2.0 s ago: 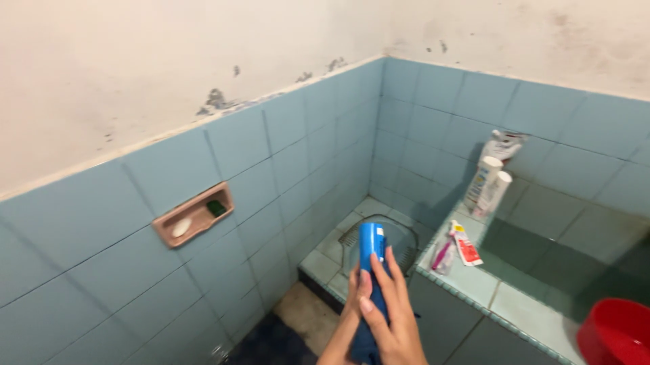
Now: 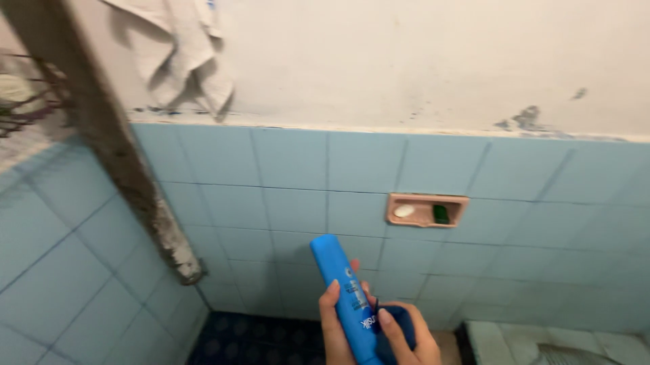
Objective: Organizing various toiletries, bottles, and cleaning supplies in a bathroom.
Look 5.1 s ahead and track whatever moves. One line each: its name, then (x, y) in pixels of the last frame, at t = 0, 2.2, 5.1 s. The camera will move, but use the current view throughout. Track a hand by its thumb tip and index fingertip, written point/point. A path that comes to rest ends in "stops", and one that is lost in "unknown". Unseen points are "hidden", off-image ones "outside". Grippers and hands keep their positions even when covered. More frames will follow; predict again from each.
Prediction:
blue shampoo bottle: (347, 302) outside hidden
left hand: (334, 286)/(351, 265) outside outside

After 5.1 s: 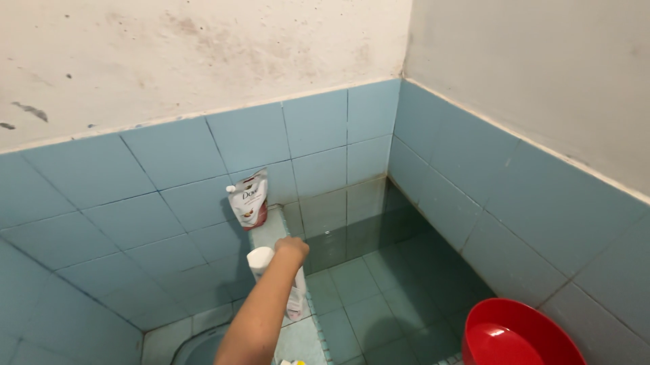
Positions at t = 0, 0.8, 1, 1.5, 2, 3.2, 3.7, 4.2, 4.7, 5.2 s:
white Lifebuoy bottle with yellow label: (299, 279) outside outside outside hidden outside outside outside outside outside
left hand: (292, 260)/(299, 256) outside outside outside outside outside outside outside outside outside

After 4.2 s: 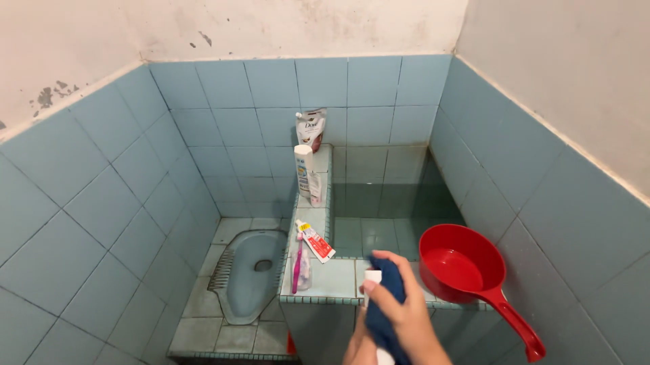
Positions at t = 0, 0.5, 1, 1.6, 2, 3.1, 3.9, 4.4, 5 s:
dark blue cloth: (386, 309) (397, 291) (345, 309) (395, 284) (377, 329) (388, 327) (376, 358) (397, 351) (401, 347)
white Lifebuoy bottle with yellow label: (375, 314) (382, 313) (328, 271) (373, 303) (324, 278) (307, 330) (302, 316) (292, 296) (298, 290)
left hand: (367, 318)/(371, 294) (387, 322)/(361, 293) (338, 296)/(335, 274) (376, 304)/(380, 294) (311, 280)/(325, 273) (282, 312)/(308, 295) (285, 307)/(304, 283) (268, 291)/(305, 263) (267, 281)/(300, 253)
right hand: (368, 290)/(374, 259) (387, 243)/(389, 254) (332, 323)/(336, 277) (385, 244)/(381, 222) (362, 321)/(368, 290) (365, 347)/(363, 302) (365, 362)/(366, 358) outside/(382, 338) (399, 353)/(401, 344)

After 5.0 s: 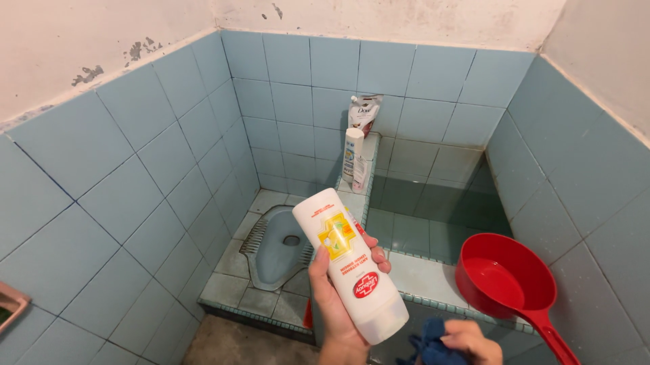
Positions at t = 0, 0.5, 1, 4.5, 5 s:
dark blue cloth: (433, 347) (428, 347) (378, 330) hidden hidden
white Lifebuoy bottle with yellow label: (350, 266) (362, 282) (359, 278) hidden hidden
left hand: (324, 251)/(356, 231) (333, 266)/(367, 244) (355, 297)/(364, 283) unknown
right hand: (430, 352)/(433, 344) (425, 327)/(429, 331) (378, 305)/(387, 283) unknown

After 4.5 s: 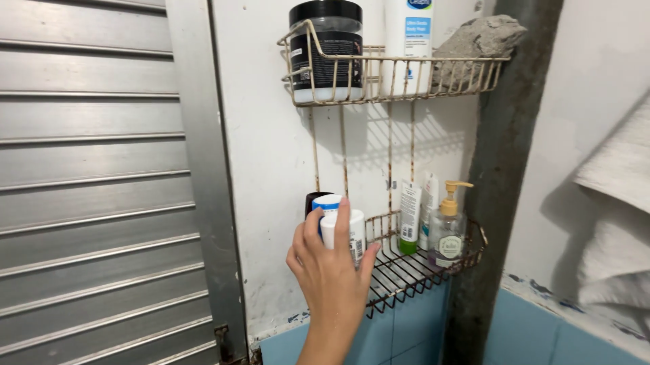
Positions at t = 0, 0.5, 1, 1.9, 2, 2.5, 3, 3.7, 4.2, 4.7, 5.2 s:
white Lifebuoy bottle with yellow label: (347, 248) (348, 270) stops
left hand: (377, 244)/(346, 203) (399, 339)/(367, 302) outside unknown

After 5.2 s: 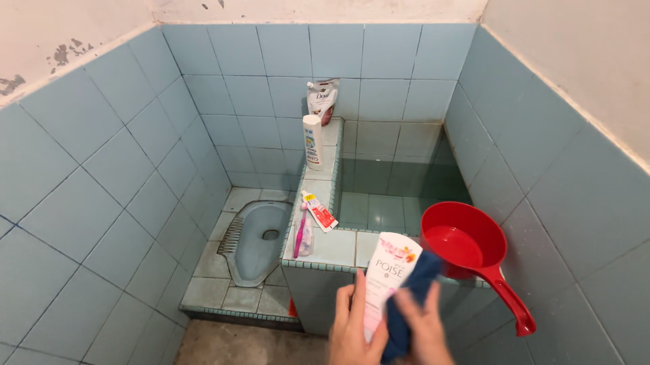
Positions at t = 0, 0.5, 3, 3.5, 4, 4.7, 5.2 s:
dark blue cloth: (410, 302) (447, 269) hidden hidden hidden outside (298, 330)
right hand: (403, 294)/(419, 273) (453, 243)/(458, 246) unknown

